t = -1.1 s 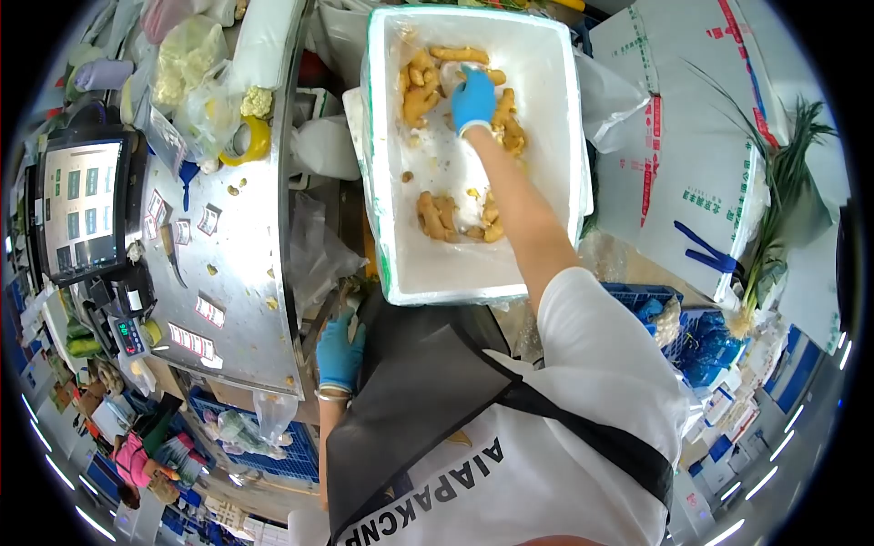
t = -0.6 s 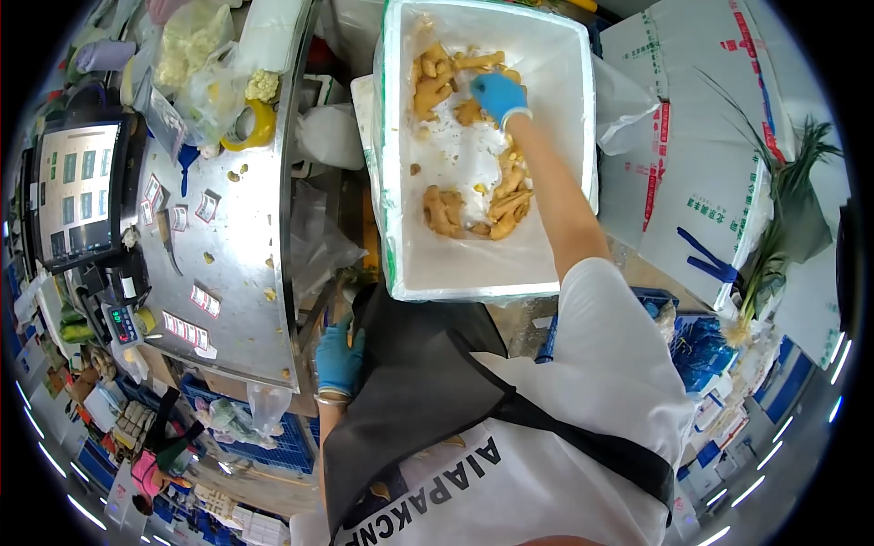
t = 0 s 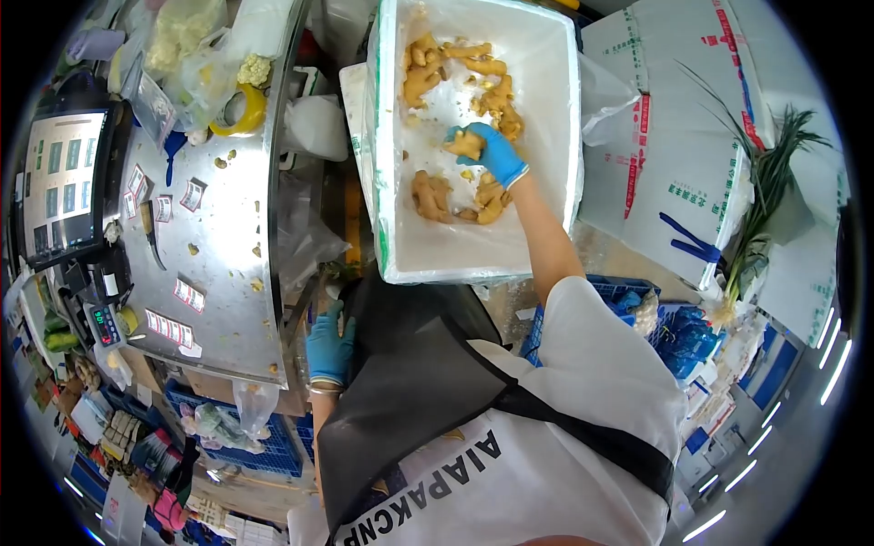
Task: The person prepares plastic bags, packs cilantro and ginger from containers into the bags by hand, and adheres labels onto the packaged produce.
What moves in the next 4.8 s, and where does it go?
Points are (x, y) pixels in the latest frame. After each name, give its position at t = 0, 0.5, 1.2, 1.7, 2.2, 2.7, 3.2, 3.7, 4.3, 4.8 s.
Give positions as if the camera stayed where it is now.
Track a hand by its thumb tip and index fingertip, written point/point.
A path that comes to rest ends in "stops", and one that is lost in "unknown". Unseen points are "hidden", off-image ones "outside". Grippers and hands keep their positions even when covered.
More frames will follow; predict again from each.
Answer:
clear plastic bag of ginger: (255, 405) (255, 405) (247, 411) (239, 417) (261, 371) (263, 364) (261, 373) (230, 432) (232, 415) (222, 472)
chunky ginger piece: (466, 143) (340, 227) (255, 406) hidden hidden hidden hidden hidden hidden hidden
small ginger piece: hidden hidden hidden hidden hidden (257, 389) (264, 415) (232, 300) hidden hidden
left hand: (351, 319)/(340, 304) (319, 346)/(308, 335) (257, 427)/(258, 422) (251, 443)/(252, 444) (269, 362)/(270, 359) (274, 349)/(277, 342) (248, 380)/(249, 371) (247, 439)/(241, 436) (237, 436)/(238, 431) (224, 517)/(211, 503)
right hand: (473, 121)/(460, 124) (320, 200)/(317, 213) (241, 406)/(246, 401) (252, 419)/(255, 416) (260, 379)/(254, 371) (260, 397)/(260, 384) (268, 419)/(264, 414) (239, 309)/(232, 295) (212, 373)/(199, 358) (198, 416)/(197, 402)

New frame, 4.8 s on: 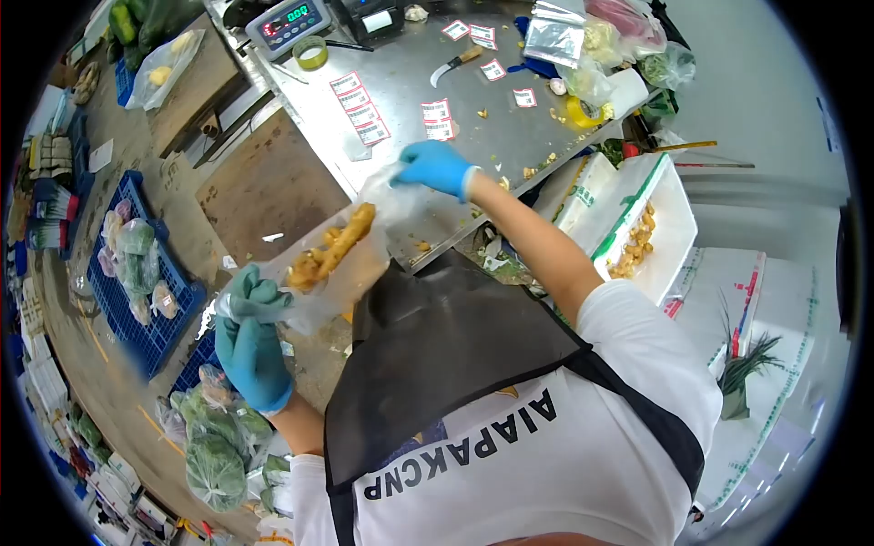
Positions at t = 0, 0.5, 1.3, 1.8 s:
clear plastic bag of ginger: (329, 257) (408, 223) (446, 188) (447, 169)
left hand: (253, 317)/(246, 271) (443, 215)/(437, 166) (439, 191)/(426, 162) (487, 196)/(465, 197)
right hand: (396, 179)/(398, 172) (436, 226)/(431, 216) (457, 170)/(440, 164) (448, 151)/(441, 148)

